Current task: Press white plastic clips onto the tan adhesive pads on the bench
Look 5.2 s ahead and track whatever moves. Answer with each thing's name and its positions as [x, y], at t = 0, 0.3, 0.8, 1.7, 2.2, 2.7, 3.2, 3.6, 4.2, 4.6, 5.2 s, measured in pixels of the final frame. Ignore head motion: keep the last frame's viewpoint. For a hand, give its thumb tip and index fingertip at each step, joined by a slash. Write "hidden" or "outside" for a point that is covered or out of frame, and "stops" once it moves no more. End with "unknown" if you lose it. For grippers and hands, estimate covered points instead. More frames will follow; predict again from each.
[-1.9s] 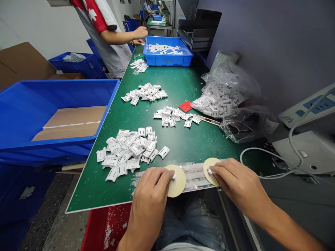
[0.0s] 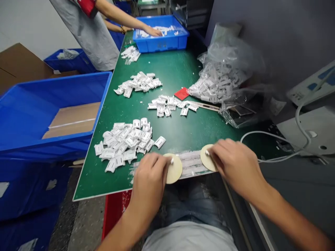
white plastic clip: [172, 161] [171, 158] [171, 167] [172, 157] [152, 174] [168, 165] [171, 161] [170, 170] [172, 173] [173, 172] [172, 162]
white plastic clip: [207, 153] [205, 150] [207, 159] [204, 150] [231, 167] [211, 163] [207, 157] [205, 164] [207, 171] [207, 163] [205, 154]
left hand: [165, 169]/[168, 172] [165, 171]/[169, 172] [165, 169]/[169, 173] [166, 165]/[170, 168] [155, 176]/[156, 165] [163, 171]/[168, 165] [167, 171]/[169, 170] [167, 171]/[169, 172] [168, 168]/[172, 168] [167, 175]/[170, 174] [166, 173]/[168, 176]
right hand: [214, 160]/[215, 167] [214, 160]/[214, 167] [212, 160]/[213, 167] [211, 159]/[212, 164] [230, 169]/[226, 161] [215, 166]/[209, 161] [214, 164]/[210, 163] [211, 162]/[210, 162] [214, 163]/[210, 164] [213, 161]/[210, 165] [213, 159]/[212, 165]

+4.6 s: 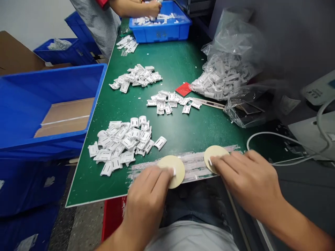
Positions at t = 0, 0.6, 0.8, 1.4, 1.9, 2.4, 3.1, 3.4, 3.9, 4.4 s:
white plastic clip: [174, 172] [173, 161] [171, 179] [172, 170] [170, 183] [154, 201] [159, 187] [142, 175] [158, 168] hidden
white plastic clip: [211, 162] [209, 152] [212, 169] [210, 162] [212, 173] [220, 199] [220, 189] [230, 173] [222, 164] [224, 133]
left hand: [168, 175]/[171, 174] [167, 173]/[168, 176] [167, 174]/[170, 176] [166, 172]/[169, 176] [165, 173]/[169, 176] [162, 208]/[157, 208] [155, 186]/[161, 177] [135, 182]/[140, 161] [162, 171]/[166, 163] [166, 162]/[170, 162]
right hand: [218, 160]/[214, 164] [218, 159]/[216, 164] [219, 159]/[215, 164] [218, 161]/[215, 165] [220, 160]/[215, 164] [228, 203]/[220, 198] [226, 198]/[218, 184] [233, 178]/[229, 160] [224, 167]/[215, 157] [218, 147]/[215, 148]

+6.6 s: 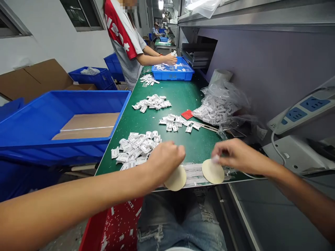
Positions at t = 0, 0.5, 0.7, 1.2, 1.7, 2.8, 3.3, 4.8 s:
white plastic clip: [184, 175] [187, 180] [183, 176] [173, 168] hidden hidden hidden hidden
white plastic clip: [216, 160] [213, 146] [213, 161] [214, 162] [196, 155] hidden hidden [165, 142]
white plastic clip: [189, 129] [189, 129] [189, 129] [189, 129] [189, 129] [195, 129] [168, 123] [176, 183]
white plastic clip: [197, 126] [197, 126] [197, 126] [197, 126] [197, 126] hidden [204, 138] [211, 178]
left hand: [174, 174]/[177, 170] [178, 170]/[181, 166] [173, 158]/[176, 157] [169, 163]/[172, 163] [164, 139]/[164, 138] [196, 132]/[194, 126] [175, 125]/[180, 120] [173, 174]/[178, 172]
right hand: [211, 163]/[213, 165] [211, 161]/[213, 162] [211, 165]/[215, 165] [211, 164]/[215, 164] [195, 153]/[195, 151] [195, 132]/[198, 130] [202, 138]/[202, 135] [215, 172]/[211, 174]

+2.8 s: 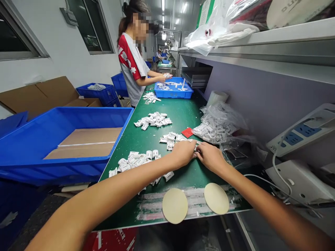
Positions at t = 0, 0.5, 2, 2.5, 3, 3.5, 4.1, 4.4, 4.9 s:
white plastic clip: [196, 149] [170, 146] [178, 212] [177, 192] [176, 197] [175, 196] [176, 198] [177, 199] [177, 196]
white plastic clip: hidden [205, 159] [215, 208] [208, 186] [207, 189] [208, 190] [208, 191] [209, 194] [209, 188]
left hand: [197, 152]/[194, 145] [176, 149]/[181, 143] [174, 202]/[180, 200] [174, 202]/[175, 205] [174, 198]/[175, 201] [173, 196]/[174, 200] [170, 197]/[175, 199] [172, 203]/[176, 204] [173, 202]/[175, 201]
right hand: [196, 151]/[199, 150] [203, 158]/[203, 156] [218, 200]/[214, 201] [218, 197]/[214, 200] [212, 192]/[209, 194] [207, 191]/[210, 189] [211, 191]/[211, 196] [214, 197]/[211, 199] [217, 195]/[212, 195]

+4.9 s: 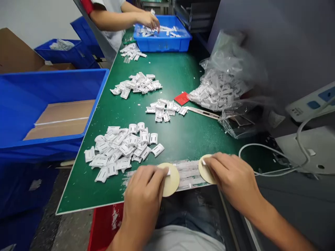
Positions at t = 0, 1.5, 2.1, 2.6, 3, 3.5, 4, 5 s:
white plastic clip: [169, 172] [154, 199] [164, 176] [167, 171] [165, 182] [167, 174] [164, 189] [166, 166]
white plastic clip: [204, 162] [224, 174] [211, 171] [208, 165] [207, 175] [202, 158] [211, 182] [205, 160]
left hand: [162, 180]/[165, 177] [148, 200]/[158, 193] [158, 180]/[163, 176] [160, 179]/[164, 178] [162, 180]/[165, 178] [159, 186]/[163, 182] [160, 184]/[165, 179] [158, 179]/[161, 177]
right hand: [213, 169]/[207, 169] [229, 181]/[220, 174] [216, 174]/[209, 169] [214, 172]/[209, 170] [212, 167]/[207, 168] [212, 167]/[207, 167] [217, 173]/[209, 169] [213, 171]/[207, 170]

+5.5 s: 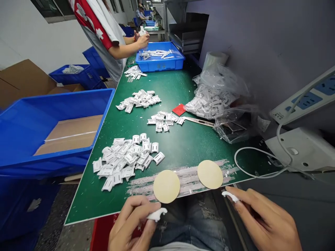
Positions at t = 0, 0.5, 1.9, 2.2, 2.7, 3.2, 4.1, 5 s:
white plastic clip: [156, 185] [142, 202] [165, 172] [171, 181] [168, 190] hidden hidden hidden
white plastic clip: [230, 197] [227, 185] [212, 149] [211, 158] [212, 181] [208, 167] [160, 148] [184, 145]
right hand: [239, 203]/[230, 192] [228, 192]/[224, 187] [209, 158]/[208, 160] [209, 162]/[209, 163] [208, 168]/[209, 167] [209, 165]/[208, 165] [162, 154]/[160, 151] [188, 145]/[188, 147]

